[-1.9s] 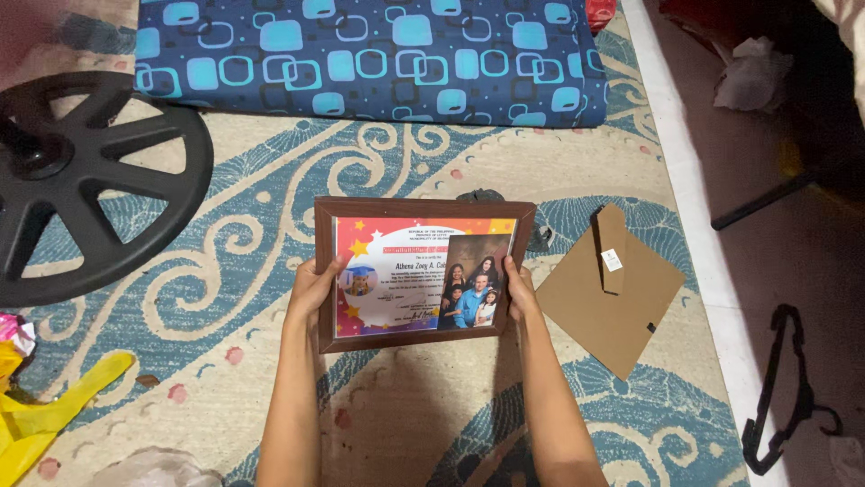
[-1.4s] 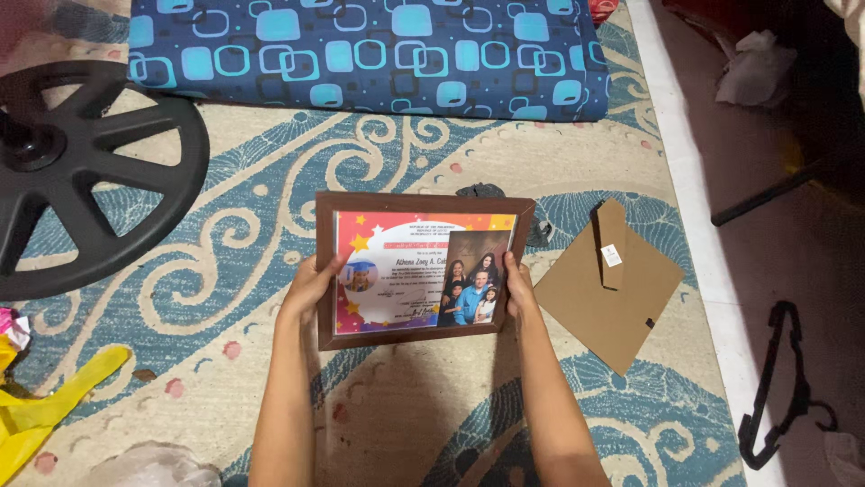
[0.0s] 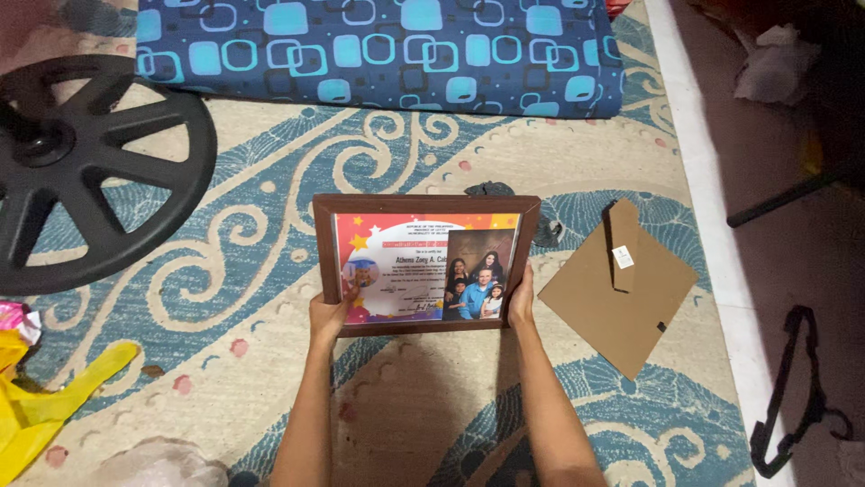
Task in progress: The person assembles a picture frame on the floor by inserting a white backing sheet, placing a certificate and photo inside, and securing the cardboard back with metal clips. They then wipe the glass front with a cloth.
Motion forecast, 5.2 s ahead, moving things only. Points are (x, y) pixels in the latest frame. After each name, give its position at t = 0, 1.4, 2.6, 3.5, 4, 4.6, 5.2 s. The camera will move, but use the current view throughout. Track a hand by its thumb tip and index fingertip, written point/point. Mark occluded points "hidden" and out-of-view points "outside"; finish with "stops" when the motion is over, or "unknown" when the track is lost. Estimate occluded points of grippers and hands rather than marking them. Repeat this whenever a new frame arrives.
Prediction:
brown wooden picture frame: (424, 264) (420, 271) (397, 186) (414, 288) stops
left hand: (355, 290)/(350, 297) (346, 277)/(338, 253) (388, 228)/(373, 239) (505, 298)/(490, 281) (418, 299)/(413, 271) (420, 305)/(415, 276) (427, 308)/(420, 276)
right hand: (529, 263)/(510, 253) (500, 256)/(507, 233) (473, 219)/(443, 205) (489, 272)/(468, 268) (500, 258)/(492, 261) (486, 273)/(494, 255) (481, 273)/(496, 257)

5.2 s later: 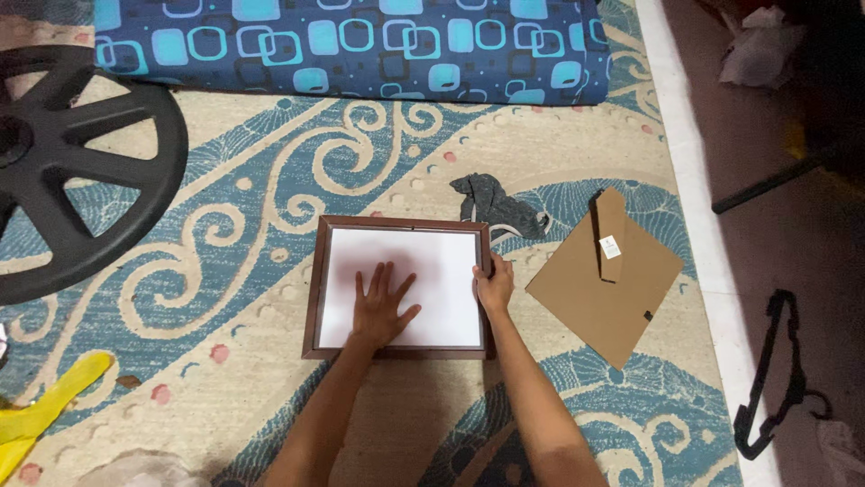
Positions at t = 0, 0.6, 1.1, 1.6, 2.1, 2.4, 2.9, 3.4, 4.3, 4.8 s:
cardboard frame back with stand: (605, 284) (605, 284) (605, 284) (601, 278) (552, 201) (439, 257) (410, 294) (409, 296) (403, 289) (402, 290)
left hand: (420, 308)/(412, 274) (420, 304)/(412, 268) (479, 309)/(475, 277) (509, 310)/(504, 280) (317, 234)/(333, 224) (302, 247)/(336, 244) (337, 263)/(338, 267) (335, 267)/(333, 267) (350, 256)/(329, 262) (396, 307)/(369, 277)
right hand: (475, 268)/(490, 250) (477, 268)/(490, 253) (504, 259)/(520, 245) (590, 268)/(624, 252) (560, 192)/(567, 166) (428, 269)/(420, 253) (400, 309)/(390, 290) (428, 304)/(432, 263) (471, 267)/(477, 246) (488, 266)/(494, 243)

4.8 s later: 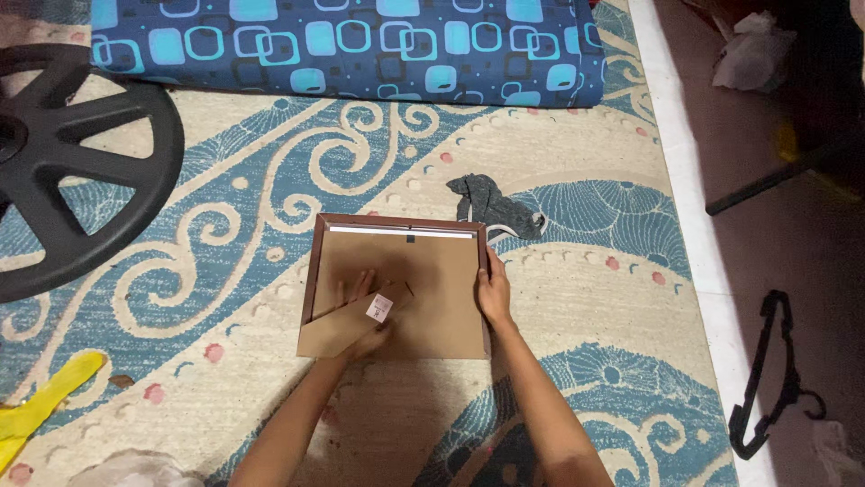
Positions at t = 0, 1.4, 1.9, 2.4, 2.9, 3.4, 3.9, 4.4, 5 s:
left hand: (392, 310)/(366, 281) (420, 290)/(389, 252) (430, 318)/(412, 267) (398, 319)/(387, 262) (400, 325)/(383, 270) (400, 313)/(379, 273) (402, 332)/(400, 310) (385, 275)/(378, 252) (373, 264)/(355, 243)
right hand: (483, 270)/(489, 247) (490, 274)/(487, 255) (479, 285)/(481, 256) (437, 323)/(460, 255) (437, 326)/(455, 258) (397, 332)/(389, 267) (405, 324)/(385, 267) (412, 262)/(409, 233) (388, 255)/(374, 230)

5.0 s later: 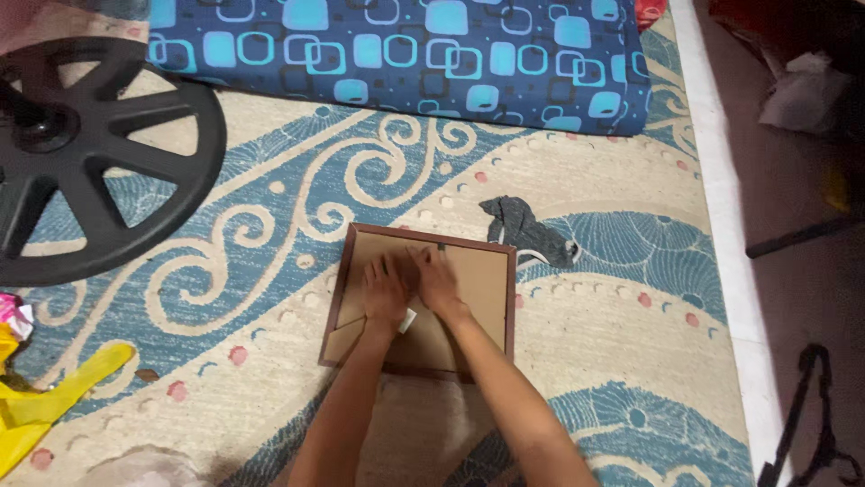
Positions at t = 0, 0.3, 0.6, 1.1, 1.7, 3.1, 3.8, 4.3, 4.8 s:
left hand: (404, 278)/(388, 256) (393, 279)/(383, 250) (394, 278)/(383, 251) (394, 281)/(384, 252) (393, 280)/(384, 252) (496, 332)/(489, 286) stops
right hand: (422, 271)/(409, 245) (404, 261)/(389, 235) (400, 261)/(387, 238) (396, 257)/(389, 241) (396, 259)/(389, 243) (507, 318)/(509, 286) (503, 314)/(510, 288) stops

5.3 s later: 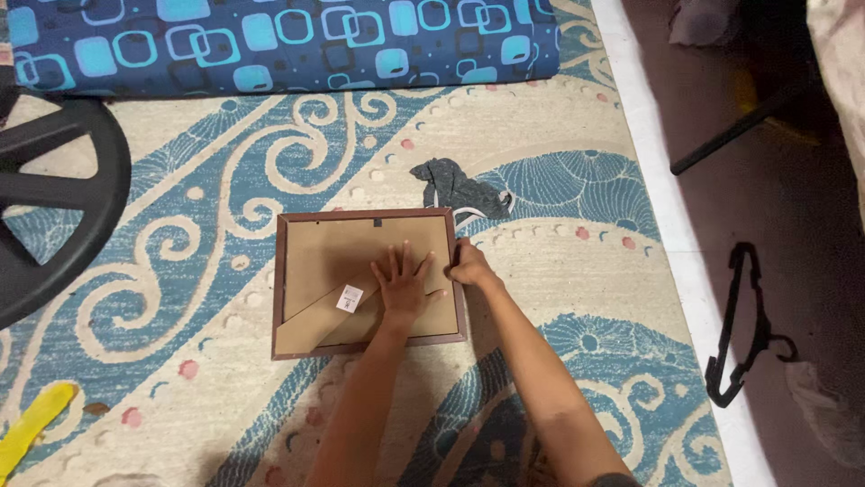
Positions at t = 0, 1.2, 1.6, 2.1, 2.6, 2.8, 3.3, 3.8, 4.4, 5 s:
left hand: (444, 296)/(431, 255) (399, 341)/(392, 281) (399, 343)/(389, 282) (394, 335)/(387, 281) (377, 330)/(385, 283) (362, 323)/(355, 288) (343, 348)/(347, 287) (340, 342)/(347, 288) (342, 343)/(347, 288) (341, 335)/(343, 278)
right hand: (446, 273)/(459, 247) (402, 344)/(400, 295) (402, 341)/(404, 307) (398, 340)/(404, 308) (393, 321)/(399, 294) (368, 336)/(375, 310) (349, 342)/(359, 312) stops

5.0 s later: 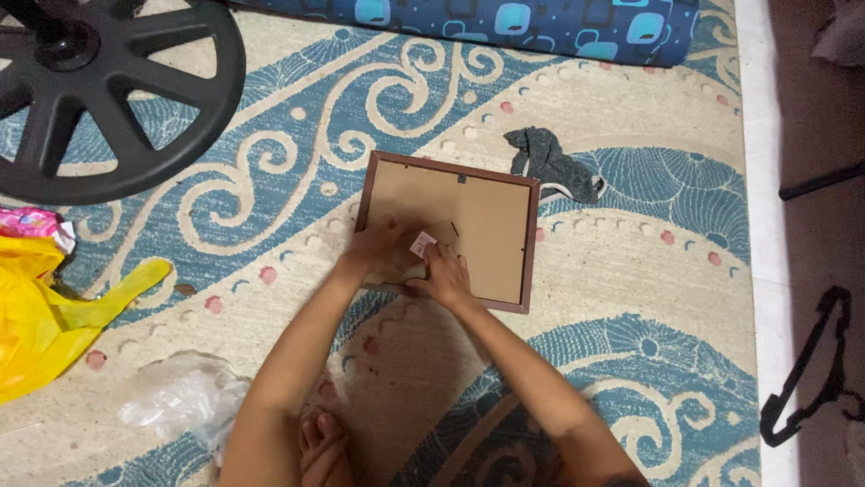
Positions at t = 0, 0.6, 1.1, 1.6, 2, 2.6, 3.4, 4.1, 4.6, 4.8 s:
left hand: (407, 278)/(419, 225) (395, 235)/(391, 231) (357, 241)/(356, 226) (361, 227)/(355, 222) (364, 230)/(355, 226) (363, 220)/(357, 223) (365, 221)/(359, 222) (368, 216)/(362, 219) (374, 227)/(362, 223) (372, 230)/(362, 222)
right hand: (409, 286)/(427, 262) (427, 275)/(442, 257) (388, 253)/(385, 231) (382, 245)/(382, 246) (372, 218)/(385, 217) (372, 222)/(383, 216) (380, 222)/(385, 219) (405, 217)/(410, 229) (406, 221)/(414, 231) (400, 235)/(407, 236)

